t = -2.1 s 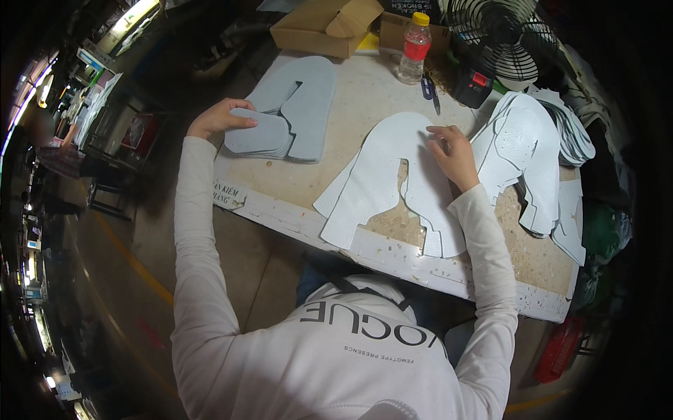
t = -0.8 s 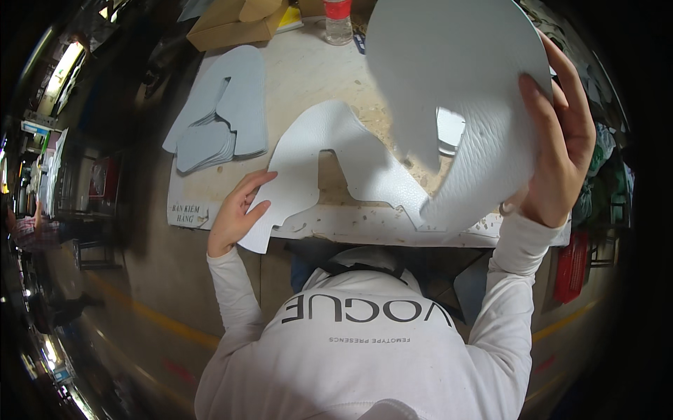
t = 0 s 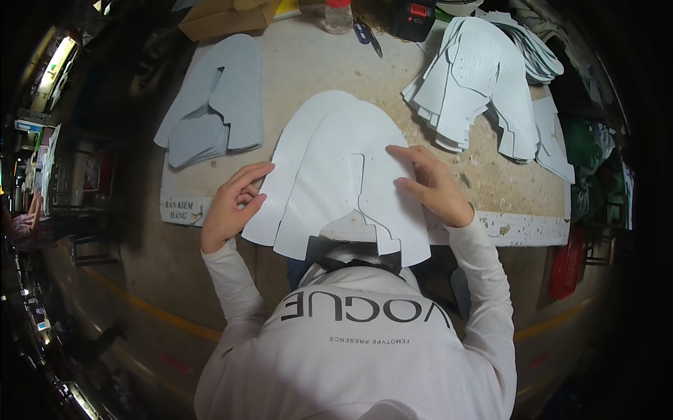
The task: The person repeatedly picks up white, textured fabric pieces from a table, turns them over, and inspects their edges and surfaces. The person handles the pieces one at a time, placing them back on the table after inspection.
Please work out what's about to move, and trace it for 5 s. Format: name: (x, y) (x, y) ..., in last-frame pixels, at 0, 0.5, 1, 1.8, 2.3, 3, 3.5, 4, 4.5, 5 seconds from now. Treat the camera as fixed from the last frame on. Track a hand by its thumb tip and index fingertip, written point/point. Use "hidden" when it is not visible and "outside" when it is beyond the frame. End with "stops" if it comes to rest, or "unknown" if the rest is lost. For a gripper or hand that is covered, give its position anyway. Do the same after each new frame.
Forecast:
white U-shaped shoe upper piece: (355, 152) (367, 147) (367, 145) (383, 156) (384, 156) (388, 137) (371, 133) (382, 133) (387, 139) (394, 144)
white U-shaped shoe upper piece: (297, 147) (300, 203) stops
left hand: (262, 200)/(273, 169) (260, 192)/(269, 165) (359, 113)/(351, 89) (354, 84)/(378, 110) (353, 86)/(377, 112) (388, 69)/(381, 86) (367, 56)/(355, 74) (366, 65)/(355, 81) (369, 70)/(356, 84) (373, 72)/(361, 86)
right hand: (404, 184)/(392, 149) (415, 173)/(408, 145) (409, 76)/(402, 67) (410, 89)/(385, 108) (412, 89)/(385, 119) (384, 91)/(391, 86) (366, 102)/(366, 98) (391, 153)/(384, 136) (416, 219)/(413, 220) (441, 280)/(435, 286)

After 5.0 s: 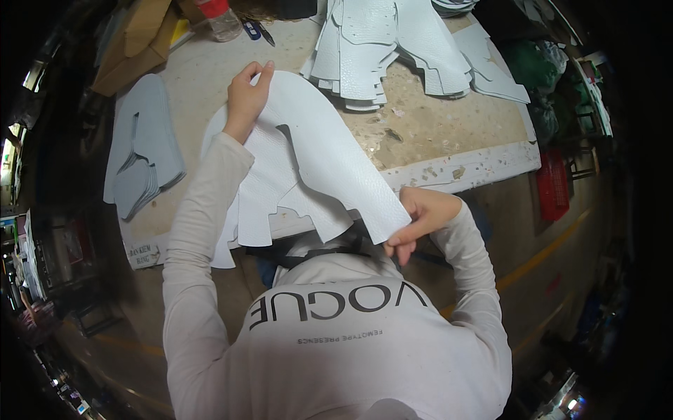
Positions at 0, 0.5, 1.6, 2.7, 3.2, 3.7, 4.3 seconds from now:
white U-shaped shoe upper piece: (300, 126) (293, 123) (283, 127) (288, 127) stops
white U-shaped shoe upper piece: (229, 220) (229, 220) (229, 220) (224, 152) (140, 92) (304, 154) (294, 150)
left hand: (269, 63)/(264, 80) (276, 76)/(286, 73) (269, 199)/(269, 193) (224, 112)/(216, 115) (97, 85)/(109, 79) (267, 84)/(284, 82) (245, 89)/(277, 101)
right hand: (395, 248)/(393, 255) (286, 55)/(284, 54) (263, 69)/(279, 75) (314, 52)/(306, 46) (323, 54)/(317, 51) (315, 55)/(306, 59) (293, 76)/(279, 99)

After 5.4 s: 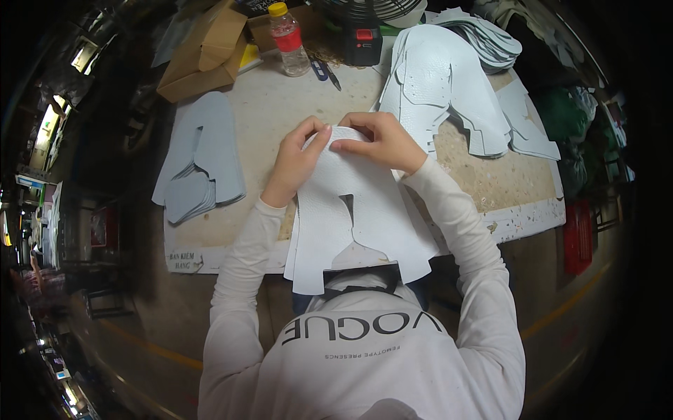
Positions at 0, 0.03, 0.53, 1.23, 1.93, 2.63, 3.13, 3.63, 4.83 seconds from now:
white U-shaped shoe upper piece: (417, 226) (417, 226) (417, 226) (417, 226) (417, 226) (417, 226) (417, 226) (417, 226) (395, 159)
white U-shaped shoe upper piece: (345, 187) (344, 187) (326, 179) (322, 178) (343, 165) (352, 178) (373, 171) (371, 168) (364, 174)
left hand: (328, 126)/(326, 144) (329, 125)/(325, 143) (294, 108)/(292, 130) (282, 102)/(282, 124) (317, 101)/(321, 116) (351, 142)/(357, 136) (371, 172)/(367, 156) (353, 247)/(353, 243) (359, 243)/(361, 195)
right hand: (338, 146)/(346, 140) (336, 145)/(342, 137) (308, 153)/(315, 148) (348, 235)/(352, 233) (434, 302)/(427, 306) (347, 123)/(347, 125) (368, 106)/(377, 110) (371, 101)/(379, 106) (399, 185)/(376, 169)

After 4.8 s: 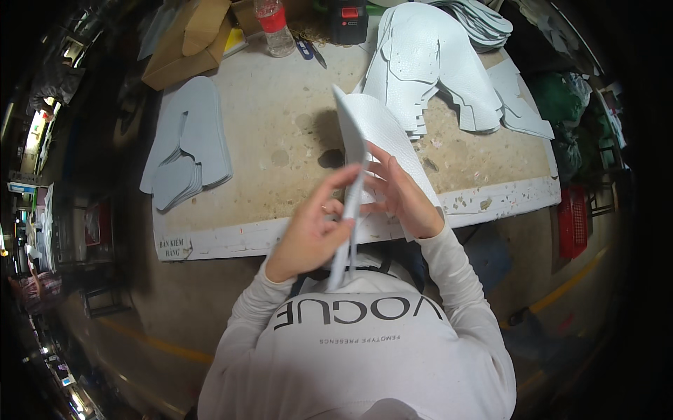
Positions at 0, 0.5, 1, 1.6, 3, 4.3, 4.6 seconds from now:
white U-shaped shoe upper piece: (384, 136) (303, 142) (308, 136) (290, 137) (180, 113) (190, 113) (190, 113)
white U-shaped shoe upper piece: (352, 152) (331, 271) (326, 160) (257, 232) hidden hidden hidden
left hand: (349, 222)/(349, 172) (244, 160)/(255, 145) (261, 189)/(248, 174) (251, 214)/(241, 196) (151, 167)/(148, 157) (361, 77)/(362, 78) (383, 67)/(373, 56)
right hand: (388, 160)/(365, 147) (347, 142)/(316, 114) (385, 171)/(379, 138) (364, 174)/(354, 147) (219, 128)/(214, 108) (461, 66)/(472, 57) (454, 71)/(473, 56)

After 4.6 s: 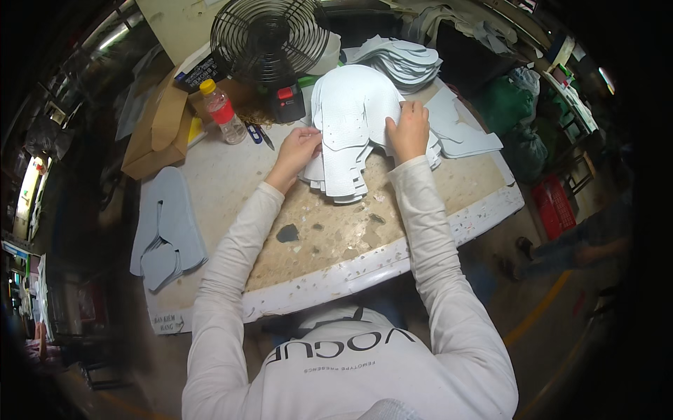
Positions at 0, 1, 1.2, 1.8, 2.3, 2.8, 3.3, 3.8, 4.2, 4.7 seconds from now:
white U-shaped shoe upper piece: (375, 103) (339, 133) (357, 105) (345, 122) (315, 147) (267, 181) (259, 189) stops
white U-shaped shoe upper piece: hidden (375, 221) (371, 229) (336, 149) (265, 238) (230, 259) stops
small white shoe tongue piece: (343, 121) (277, 190) (321, 182) (303, 157) (284, 191) (241, 212) (192, 190) (238, 198) (170, 221) hidden
small white shoe tongue piece: hidden hidden hidden hidden (305, 202) (270, 208) (235, 214) (245, 189) (174, 214) (159, 263)
left hand: (322, 138)/(313, 128) (268, 207)/(279, 160) (300, 195)/(329, 136) (298, 159)/(286, 138) (281, 180)/(275, 167) (243, 212)/(219, 200) (198, 198)/(195, 183) (229, 192)/(240, 177) (172, 216)/(164, 204) (150, 259)/(139, 262)
right hand: (388, 121)/(403, 101) (372, 155)/(372, 134) (356, 171)/(360, 139) (371, 167)/(379, 138) (348, 193)/(336, 152) (299, 187)/(277, 171) (259, 198)/(249, 194) (252, 165)/(249, 155) (260, 150)/(251, 141) (272, 138)/(264, 131)

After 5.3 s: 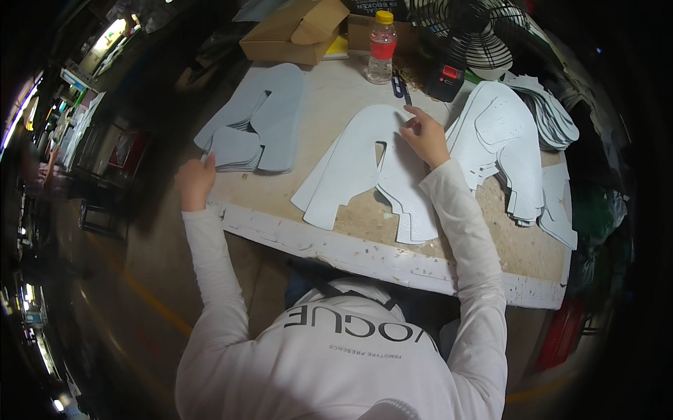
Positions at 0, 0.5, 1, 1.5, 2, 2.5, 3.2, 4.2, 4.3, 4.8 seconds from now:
white U-shaped shoe upper piece: (379, 139) (396, 123) (481, 126) (377, 164) (371, 184) (343, 168) (335, 171) stops
white U-shaped shoe upper piece: (312, 181) (334, 153) (350, 154) (319, 165) (326, 160) (390, 177) hidden hidden hidden hidden
small white shoe tongue piece: (234, 146) (234, 146) (234, 146) (234, 146) (234, 146) (234, 146) (229, 145) (225, 142) (225, 142) (214, 136)
white U-shaped shoe upper piece: (557, 205) (557, 205) (557, 205) (557, 205) (557, 205) (557, 205) (557, 205) (557, 205) (558, 197) (560, 229)
left hand: (213, 151)/(209, 171) (325, 168)/(315, 150) (289, 200)/(288, 179) (290, 210)/(295, 187) (313, 222)/(309, 200) (245, 179)/(238, 163) (222, 152)/(204, 144) (213, 150)/(200, 141) (212, 147)/(200, 139) (193, 130)/(195, 126)
right hand: (400, 133)/(405, 111) (421, 112)/(425, 106) (525, 133)/(527, 103) (414, 172)/(409, 147) (400, 234)/(391, 197) (381, 219)/(380, 188) (352, 146)/(362, 128) (534, 235)/(550, 206) (531, 227)/(547, 201) (548, 257)/(555, 237)

